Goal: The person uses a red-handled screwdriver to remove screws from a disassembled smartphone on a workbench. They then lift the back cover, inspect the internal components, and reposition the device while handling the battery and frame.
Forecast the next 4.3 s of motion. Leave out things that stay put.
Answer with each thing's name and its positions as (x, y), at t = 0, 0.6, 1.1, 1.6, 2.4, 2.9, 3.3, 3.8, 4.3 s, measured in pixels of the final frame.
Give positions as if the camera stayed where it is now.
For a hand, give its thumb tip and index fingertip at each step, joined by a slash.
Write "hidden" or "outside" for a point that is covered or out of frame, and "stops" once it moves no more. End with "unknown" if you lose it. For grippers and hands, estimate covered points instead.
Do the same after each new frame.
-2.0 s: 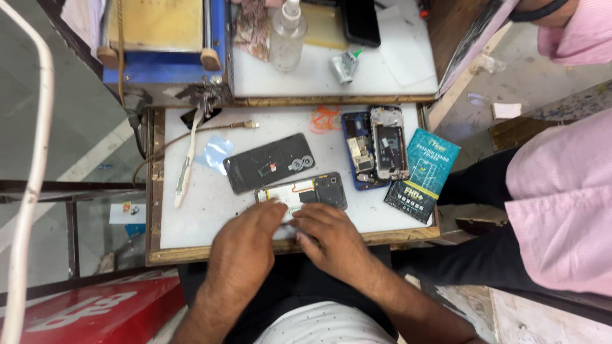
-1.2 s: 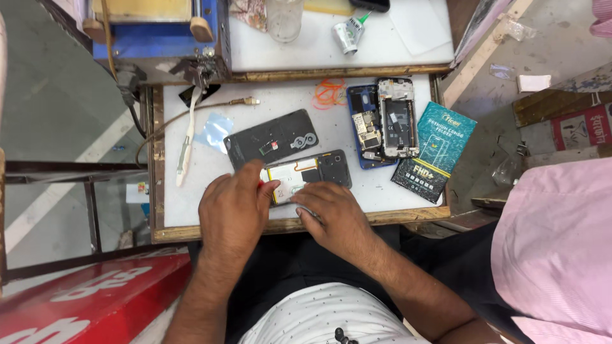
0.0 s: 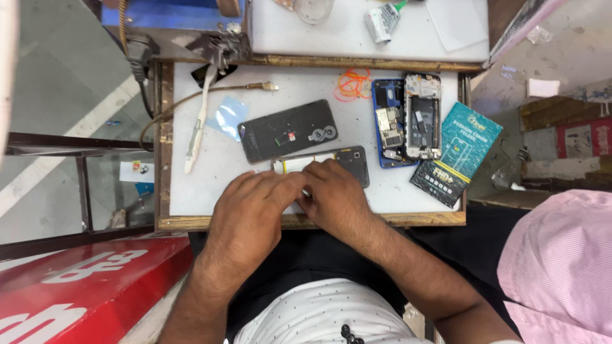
black smartphone with exposed battery: (321, 164) (320, 165) (321, 165) (317, 165) (310, 172) (317, 168) stops
red-handled screwdriver: hidden hidden (253, 185) (246, 199) (247, 197) hidden hidden hidden hidden
left hand: (281, 192)/(301, 173) (288, 185)/(286, 174) (266, 183)/(243, 169) (260, 196)/(236, 184) (263, 194)/(239, 180) (276, 200)/(279, 196) (278, 199)/(272, 183) (273, 208)/(277, 190) (286, 197)/(274, 184)
right hand: (300, 195)/(298, 180) (300, 196)/(296, 182) (293, 195)/(292, 187) (286, 192)/(284, 180) (295, 116)/(295, 108) (300, 200)/(290, 185) (297, 202)/(287, 186) stops

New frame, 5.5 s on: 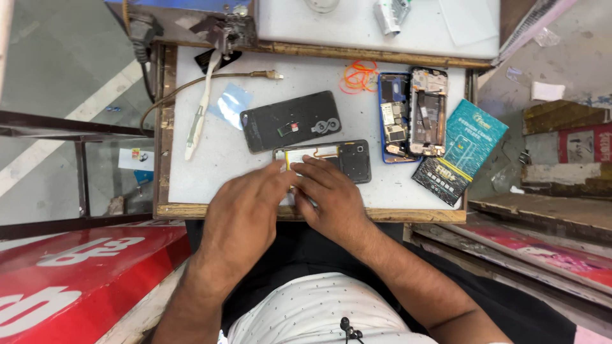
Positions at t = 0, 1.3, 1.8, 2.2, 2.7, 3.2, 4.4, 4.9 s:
black smartphone with exposed battery: (323, 161) (314, 158) (311, 159) (309, 159) (309, 159) (325, 154) (325, 154) (360, 160)
red-handled screwdriver: hidden (251, 181) (226, 180) (209, 170) (207, 170) (198, 170) (216, 166) (216, 166)
left hand: (275, 190)/(289, 170) (269, 178)/(247, 161) (239, 174)/(213, 163) (214, 161)/(195, 162) (208, 164)/(194, 165) (200, 164)/(183, 165) (287, 205)/(276, 163) (313, 198)/(323, 143)
right hand: (297, 192)/(292, 176) (291, 195)/(286, 182) (293, 200)/(292, 194) (290, 203)/(290, 195) (287, 198)/(288, 192) (288, 167)/(291, 156) (261, 233)/(256, 232) (258, 233)/(253, 231)

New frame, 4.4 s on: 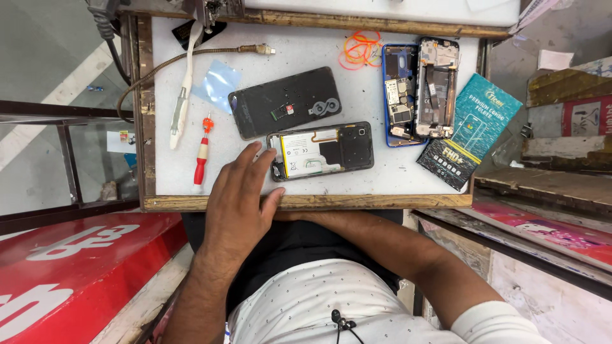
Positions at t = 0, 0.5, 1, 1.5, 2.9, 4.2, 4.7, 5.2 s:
black smartphone with exposed battery: (320, 152) (364, 151) (386, 156) (370, 135) (303, 139) (273, 151) (270, 147) (284, 141)
left hand: (282, 194)/(269, 150) (310, 186)/(319, 126) (320, 190)/(329, 148) (310, 186)/(304, 134) (253, 139)/(255, 109) (258, 142)/(245, 137) (267, 142)/(230, 126) (287, 147)/(245, 123)
right hand: (257, 221)/(252, 219) (254, 221)/(248, 218) (267, 231)/(261, 225) (388, 146)/(420, 79) (344, 177)/(356, 160) (346, 178)/(338, 164) (339, 175)/(330, 160) (342, 176)/(327, 160)

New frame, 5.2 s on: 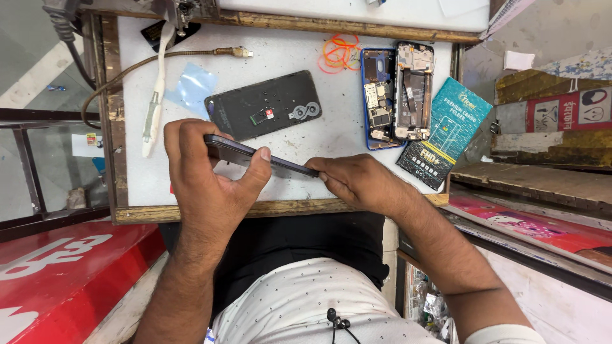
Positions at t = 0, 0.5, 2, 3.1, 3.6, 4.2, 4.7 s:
black smartphone with exposed battery: (262, 159) (269, 161) (289, 162) (291, 157) (295, 162) (308, 163) (323, 160)
left hand: (267, 154)/(222, 131) (281, 156)/(239, 131) (318, 173)/(284, 126) (319, 175)/(267, 108) (328, 177)/(282, 123) (315, 175)/(315, 142) (339, 159)/(361, 144)
right hand: (324, 180)/(309, 164) (326, 180)/(308, 164) (311, 171)/(303, 148) (322, 180)/(308, 139) (326, 180)/(317, 151) (338, 180)/(328, 153) (381, 176)/(367, 155)

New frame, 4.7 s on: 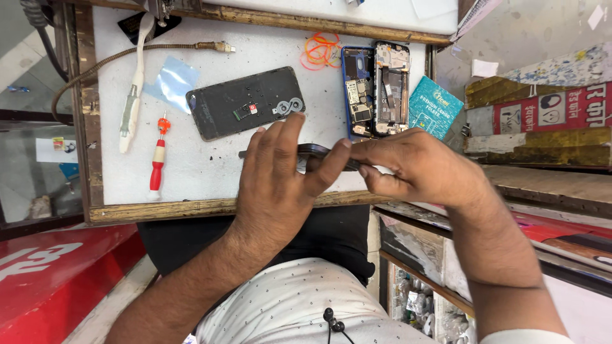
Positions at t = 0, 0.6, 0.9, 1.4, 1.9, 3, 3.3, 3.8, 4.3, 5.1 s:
black smartphone with exposed battery: (308, 158) (324, 155) (265, 186) (258, 197) (284, 190) (296, 162) (297, 164) (293, 163) stops
red-handled screwdriver: (159, 156) (159, 156) (159, 156) (159, 156) (159, 156) (168, 176) (183, 193) (200, 211) (212, 229) (169, 191)
left hand: (324, 157)/(344, 140) (328, 167)/(361, 153) (301, 196)/(238, 162) (277, 229)/(210, 187) (295, 223)/(247, 169) (167, 186)/(161, 167) (181, 195)/(178, 190) (197, 206)/(196, 206) (225, 238)/(218, 222) (171, 191)/(163, 188)
right hand: (365, 172)/(351, 152) (379, 168)/(350, 149) (369, 223)/(335, 202) (330, 185)/(319, 176) (316, 224)/(315, 169) (259, 209)/(244, 186) (261, 202)/(255, 184) (260, 202)/(262, 186) (259, 201)/(249, 184) (271, 202)/(262, 159)

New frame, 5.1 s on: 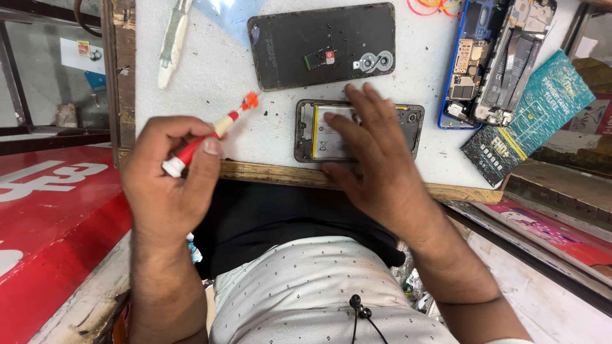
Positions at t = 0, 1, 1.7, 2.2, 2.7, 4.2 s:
black smartphone with exposed battery: (359, 133) (398, 89) (403, 81) (410, 84) (419, 88) (441, 112)
red-handled screwdriver: (210, 135) (200, 89) stops
left hand: (213, 136)/(202, 129) (372, 147)/(367, 118) (347, 149)/(347, 90) (331, 135)/(342, 96) (339, 152)/(349, 121) (378, 157)/(415, 110)
right hand: (321, 171)/(328, 119) (444, 101)/(425, 62) (429, 99)/(434, 68) (424, 115)/(447, 71) (425, 110)/(445, 59) (379, 159)/(520, 76)

